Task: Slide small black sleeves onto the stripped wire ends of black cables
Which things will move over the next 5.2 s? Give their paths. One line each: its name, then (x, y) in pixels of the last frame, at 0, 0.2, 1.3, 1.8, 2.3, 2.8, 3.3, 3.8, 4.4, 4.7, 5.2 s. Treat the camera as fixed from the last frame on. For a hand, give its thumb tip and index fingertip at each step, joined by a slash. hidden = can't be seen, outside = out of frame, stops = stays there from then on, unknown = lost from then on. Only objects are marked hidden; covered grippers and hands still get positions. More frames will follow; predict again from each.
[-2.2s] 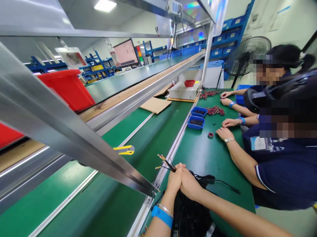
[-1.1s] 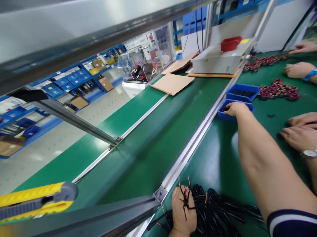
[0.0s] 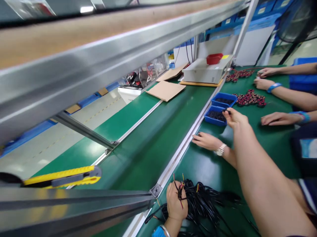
right hand: (228, 104)/(227, 105) (226, 111)/(224, 112) unknown

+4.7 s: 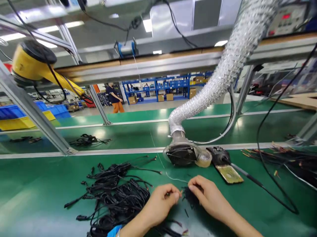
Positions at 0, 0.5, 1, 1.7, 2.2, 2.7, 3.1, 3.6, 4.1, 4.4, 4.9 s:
small black sleeve: hidden (181, 191) (178, 196) (181, 196) (179, 198) (179, 195) (180, 197) stops
left hand: (180, 195)/(180, 200) (179, 197)/(177, 201) (179, 201)/(177, 202) (179, 203)/(179, 208) (180, 201)/(177, 204) (181, 200)/(177, 206) (180, 201)/(177, 207) (180, 203)/(176, 208) (181, 202)/(176, 208) (181, 202)/(176, 208) (181, 204)/(177, 210)
right hand: (190, 186)/(191, 193) (185, 188)/(184, 195) (181, 196)/(180, 203) (183, 191)/(183, 198) (180, 198)/(178, 202) (185, 189)/(180, 186) (182, 193)/(177, 191) (183, 192)/(179, 189) (183, 193)/(178, 190) (185, 192)/(180, 190) (186, 195)/(179, 193)

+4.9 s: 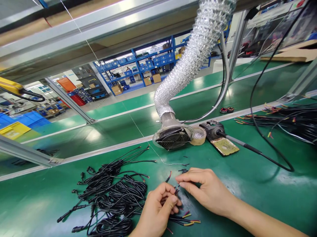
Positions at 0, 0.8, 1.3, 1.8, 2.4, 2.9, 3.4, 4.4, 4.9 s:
black cable with stripped ends: (167, 191) (158, 195) (163, 190) (163, 193) (163, 193) (163, 193) (164, 192) (165, 194) (162, 191)
small black sleeve: hidden (183, 182) (181, 180) (180, 186) (180, 186) (180, 187) (179, 188) (175, 195) hidden
left hand: (178, 193)/(175, 198) (164, 222)/(165, 215) (174, 190)/(177, 190) (176, 195)/(176, 200) (175, 195)/(175, 200) (175, 194)/(176, 199) (175, 195)/(175, 199) (177, 200)/(174, 195) (173, 192)/(171, 195)
right hand: (182, 183)/(174, 182) (184, 179)/(184, 180) (183, 179)/(177, 176) (183, 187)/(179, 173) (184, 187)/(178, 173) (184, 188)/(178, 175) (184, 188)/(178, 175) (182, 194)/(175, 184) (188, 190)/(188, 196)

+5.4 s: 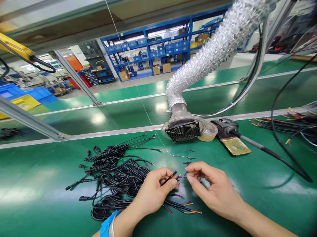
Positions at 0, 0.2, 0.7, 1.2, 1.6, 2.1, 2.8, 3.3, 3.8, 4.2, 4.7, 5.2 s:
black cable with stripped ends: (168, 179) (169, 179) (167, 178) (167, 179) (170, 181) (170, 182) (165, 182) (68, 191) outside (105, 158) (108, 157) (108, 157)
small black sleeve: (186, 174) (185, 175) (179, 176) hidden hidden hidden hidden hidden hidden hidden hidden hidden
small black sleeve: hidden hidden hidden (181, 173) (185, 176) (186, 178) (175, 180) hidden hidden hidden hidden hidden
left hand: (179, 181)/(176, 184) (180, 183)/(177, 186) (179, 181)/(175, 182) (179, 181)/(176, 184) (180, 184)/(178, 188) (179, 186)/(178, 190) (175, 183)/(177, 179) (97, 163)/(101, 167) outside (136, 137)/(136, 142) (156, 165)/(160, 154) (133, 184)/(138, 184)
right hand: (192, 177)/(187, 173) (190, 180)/(186, 175) (188, 172)/(186, 175) (191, 173)/(185, 174) (192, 176)/(183, 165) (194, 178)/(184, 166) (180, 183)/(177, 170) (156, 204)/(150, 196) (158, 205)/(148, 203) (156, 211)/(150, 211) (160, 199)/(152, 201) (191, 169)/(187, 166)

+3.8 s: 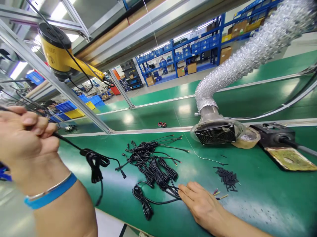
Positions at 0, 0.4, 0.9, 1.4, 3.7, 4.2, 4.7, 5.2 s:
black cable with stripped ends: (94, 161) (147, 147) (149, 147) (149, 147) hidden hidden hidden hidden
left hand: (70, 107)/(88, 118) (167, 134)/(168, 139) (187, 161)/(189, 152) (169, 171)/(171, 173) unknown
right hand: (187, 198)/(177, 194) (186, 202)/(180, 200) (190, 191)/(182, 191) (223, 173)/(218, 169) unknown

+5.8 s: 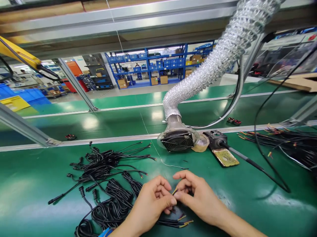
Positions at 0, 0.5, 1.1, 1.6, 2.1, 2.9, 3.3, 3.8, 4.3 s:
small black sleeve: (175, 192) (181, 189) (176, 195) hidden hidden hidden hidden hidden hidden
small black sleeve: hidden hidden hidden hidden (187, 186) (177, 191) (176, 191) (167, 180) hidden
left hand: (176, 201)/(169, 193) (177, 200)/(174, 196) (178, 199)/(172, 196) (176, 203)/(173, 199) (177, 201)/(174, 201) (176, 199)/(172, 199) (176, 199)/(171, 198) (170, 186)/(166, 184) (177, 197)/(179, 195)
right hand: (175, 196)/(173, 184) (184, 187)/(181, 176) (179, 195)/(175, 183) (198, 192)/(197, 198) (193, 187)/(189, 190) (180, 189)/(180, 192) (179, 189)/(181, 194) (183, 195)/(181, 197) (184, 180)/(184, 177)

